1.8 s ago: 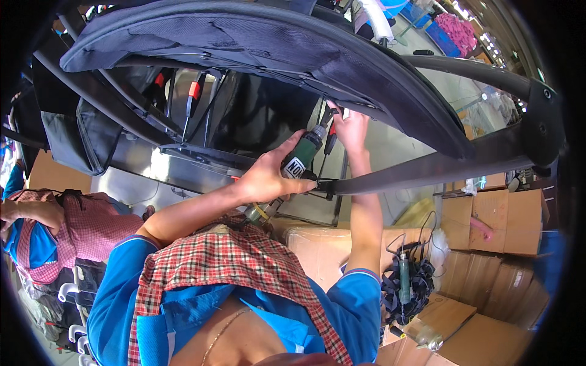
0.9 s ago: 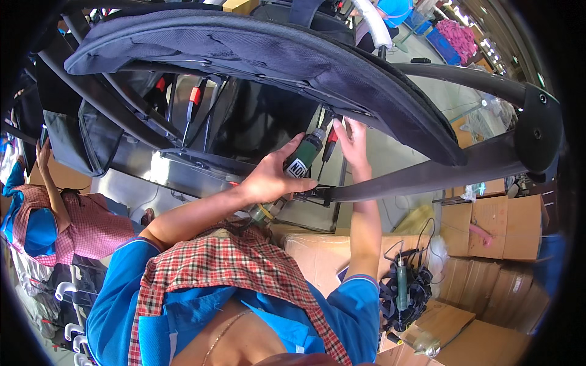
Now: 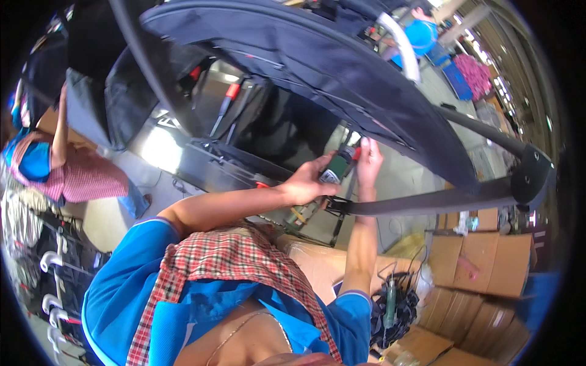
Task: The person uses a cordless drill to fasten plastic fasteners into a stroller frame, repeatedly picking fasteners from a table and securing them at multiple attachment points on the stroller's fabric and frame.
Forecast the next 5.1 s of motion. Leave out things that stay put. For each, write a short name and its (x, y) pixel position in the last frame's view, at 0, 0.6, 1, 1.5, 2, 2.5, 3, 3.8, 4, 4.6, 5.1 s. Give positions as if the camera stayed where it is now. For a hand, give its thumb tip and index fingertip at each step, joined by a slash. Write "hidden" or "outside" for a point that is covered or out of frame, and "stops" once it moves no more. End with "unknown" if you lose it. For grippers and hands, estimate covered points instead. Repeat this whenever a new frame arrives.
green electric drill: (335, 169) (155, 162) (211, 120) (201, 130) (168, 217) (253, 271) (277, 308) (277, 313) (280, 312) (288, 313) (252, 295)
black stroller with canopy: (307, 105) (315, 101) (314, 107) (289, 133) (283, 181) stops
small screw: hidden hidden hidden hidden hidden hidden (321, 315) (311, 314) (325, 322) (342, 318) (292, 267)
black plastic fastener cap: hidden hidden hidden hidden hidden hidden hidden hidden hidden (356, 303) (350, 272)
left hand: (340, 192)/(336, 156) (145, 153)/(165, 140) (248, 89)/(248, 102) (234, 102)/(227, 106) (196, 195)/(196, 200) (258, 285)/(269, 262) (270, 325)/(290, 301) (270, 332)/(290, 304) (271, 329)/(293, 303) (277, 332)/(306, 301) (234, 327)/(287, 267)
right hand: (363, 141)/(362, 139) (353, 156)/(355, 154) (372, 146)/(363, 149) (363, 164)/(358, 165) (355, 294)/(354, 290) (327, 309)/(327, 311) (324, 317)/(324, 314) (314, 315)/(310, 313) (324, 316)/(322, 313) (352, 307)/(358, 303) (340, 280)/(352, 271)

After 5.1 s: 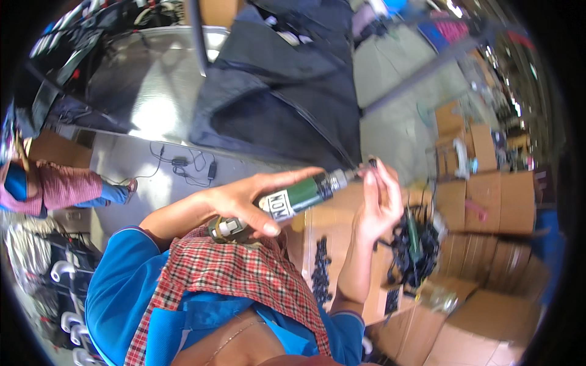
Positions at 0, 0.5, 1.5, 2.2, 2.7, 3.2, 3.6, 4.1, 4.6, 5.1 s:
green electric drill: (286, 201) (135, 115) (139, 35) (164, 4) (165, 15) (181, 156) (172, 182) (175, 138) (199, 128) (195, 132)
black stroller with canopy: (284, 73) (300, 75) outside outside outside (297, 57) (188, 47) (119, 49) stops
small screw: (319, 157) (204, 39) outside outside hidden hidden hidden hidden hidden hidden
left hand: (275, 237)/(312, 172) (93, 155)/(168, 88) (116, 56)/(172, 6) (146, 18)/outside (136, 27)/outside (184, 131)/(190, 139) (185, 150)/(190, 157) (180, 127)/(187, 125) (205, 122)/(207, 127) (202, 122)/(206, 126)
right hand: (366, 174)/(374, 160) (332, 76)/(355, 78) outside outside outside (363, 83)/(359, 80) (231, 59)/(242, 49) (210, 58)/(218, 52) (309, 5)/(319, 10) (289, 29)/(290, 36)

